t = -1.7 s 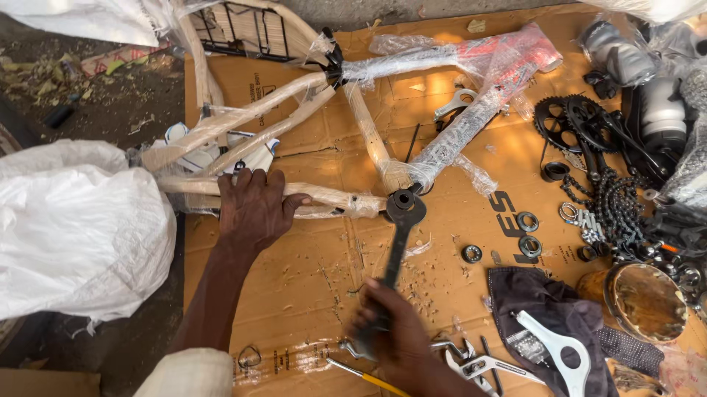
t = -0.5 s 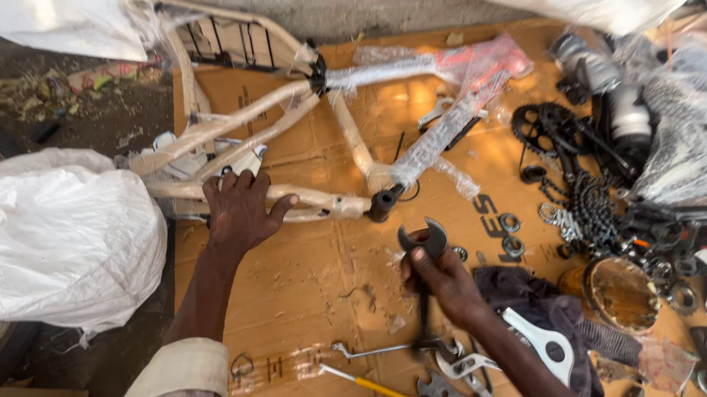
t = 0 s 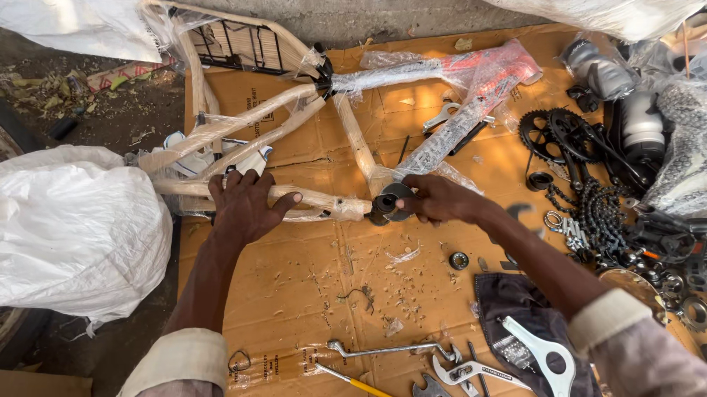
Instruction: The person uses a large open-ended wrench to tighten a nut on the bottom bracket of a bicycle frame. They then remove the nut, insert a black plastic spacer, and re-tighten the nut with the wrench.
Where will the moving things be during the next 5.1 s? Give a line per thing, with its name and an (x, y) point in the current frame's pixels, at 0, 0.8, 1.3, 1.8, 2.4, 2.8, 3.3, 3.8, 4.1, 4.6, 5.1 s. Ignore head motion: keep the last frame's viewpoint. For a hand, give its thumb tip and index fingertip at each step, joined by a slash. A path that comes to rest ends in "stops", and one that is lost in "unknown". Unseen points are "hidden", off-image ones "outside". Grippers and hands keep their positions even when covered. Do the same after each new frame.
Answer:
large black open-ended wrench: (458, 210) (444, 191) (444, 190) (399, 267) (444, 211) (424, 154) (441, 221) (354, 280) (441, 191) (424, 157) (425, 158)
right hand: (397, 208)/(397, 200) (388, 200)/(415, 209) (387, 200)/(412, 210) (397, 203)/(393, 219) (383, 199)/(395, 212) (389, 202)/(411, 196) (389, 198)/(412, 218) (383, 214)/(371, 232) (388, 189)/(394, 191) (386, 195)/(397, 183) (387, 195)/(396, 182)

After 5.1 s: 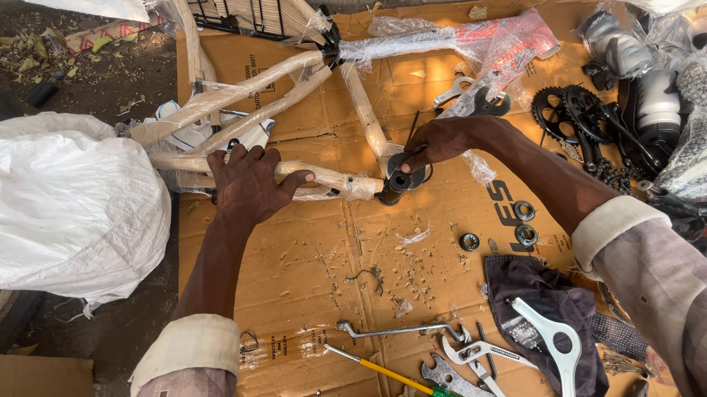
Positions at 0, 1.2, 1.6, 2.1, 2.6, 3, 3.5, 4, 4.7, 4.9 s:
large black open-ended wrench: (447, 137) (296, 259) (321, 327) stops
black threaded bottom bracket cup: (399, 181) (396, 181) (396, 181) (392, 185) (393, 183) (392, 184) (394, 182) (466, 176) (464, 217) (460, 221)
right hand: (396, 174)/(404, 160) (336, 211)/(319, 221) (362, 265)/(359, 266) (378, 176)/(402, 166) (377, 190)/(395, 160) (386, 179)/(397, 167) (379, 201)/(391, 164) (479, 187)/(464, 165) (491, 227)/(457, 213) (487, 232)/(453, 218)

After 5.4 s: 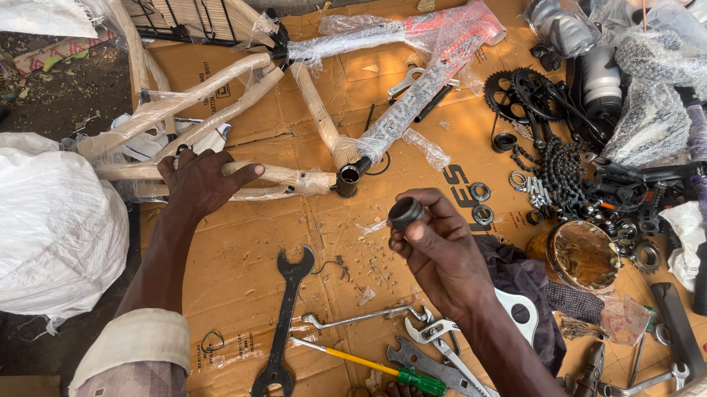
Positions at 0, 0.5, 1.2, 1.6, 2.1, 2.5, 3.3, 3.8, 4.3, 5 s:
black threaded bottom bracket cup: (405, 213) (411, 226) (387, 245) stops
left hand: (263, 171)/(232, 171) (264, 171)/(232, 172) (267, 171)/(234, 171) (262, 172)/(229, 161) (253, 159)/(237, 161) (246, 158)/(239, 160) (269, 170)/(226, 152) (276, 170)/(238, 159) stops
right hand: (415, 224)/(407, 201) (394, 252)/(422, 213) (376, 214)/(381, 194) (355, 203)/(354, 187) (565, 280)/(568, 254) (665, 305)/(610, 255) (420, 207)/(399, 186) (354, 194)/(347, 175) (360, 191)/(352, 175) (371, 170)/(359, 163)

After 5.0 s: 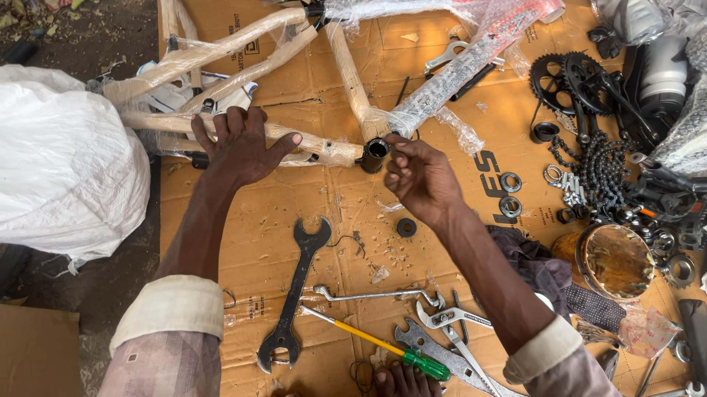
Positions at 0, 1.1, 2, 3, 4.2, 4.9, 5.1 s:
black threaded bottom bracket cup: (452, 211) (452, 211) (452, 211) (452, 211) (430, 174) (378, 146) (380, 145)
right hand: (398, 147)/(386, 139) (399, 166)/(382, 146) (390, 182)/(388, 152) (407, 234)/(412, 205) (440, 173)/(434, 164) (378, 158)/(372, 129) (385, 157)/(378, 137)

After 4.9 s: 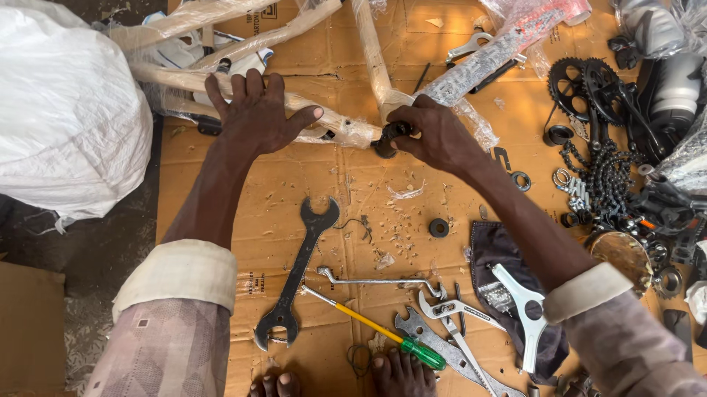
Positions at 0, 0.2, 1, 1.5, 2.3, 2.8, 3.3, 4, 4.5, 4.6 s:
right hand: (392, 144)/(389, 113) (398, 144)/(393, 122) (394, 139)/(400, 121) (403, 146)/(387, 115) (398, 139)/(393, 120) (394, 141)/(394, 117) (405, 141)/(388, 126) (402, 141)/(385, 119) (394, 136)/(410, 127) (394, 135)/(407, 125)

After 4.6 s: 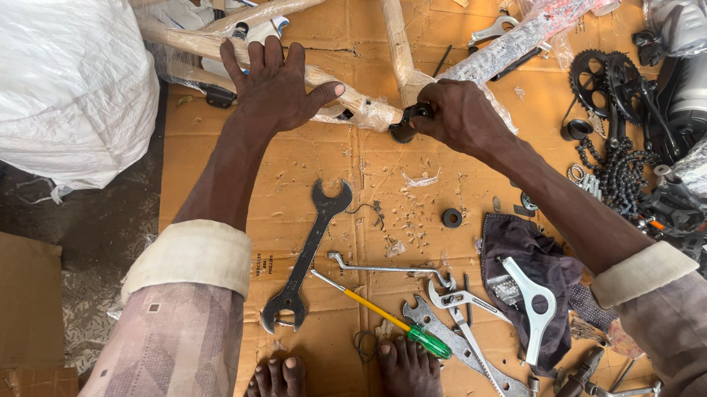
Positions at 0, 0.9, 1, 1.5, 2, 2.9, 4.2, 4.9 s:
left hand: (350, 84)/(299, 51) (349, 84)/(300, 44) (348, 83)/(301, 45) (349, 82)/(300, 47) (345, 86)/(298, 50) (342, 86)/(295, 59) (328, 92)/(284, 57) (335, 85)/(286, 41)
right hand: (410, 120)/(425, 110) (422, 123)/(407, 103) (427, 129)/(406, 108) (417, 132)/(416, 100) (412, 135)/(404, 99) (401, 126)/(404, 110) (444, 194)/(457, 154) (469, 249)/(487, 223)

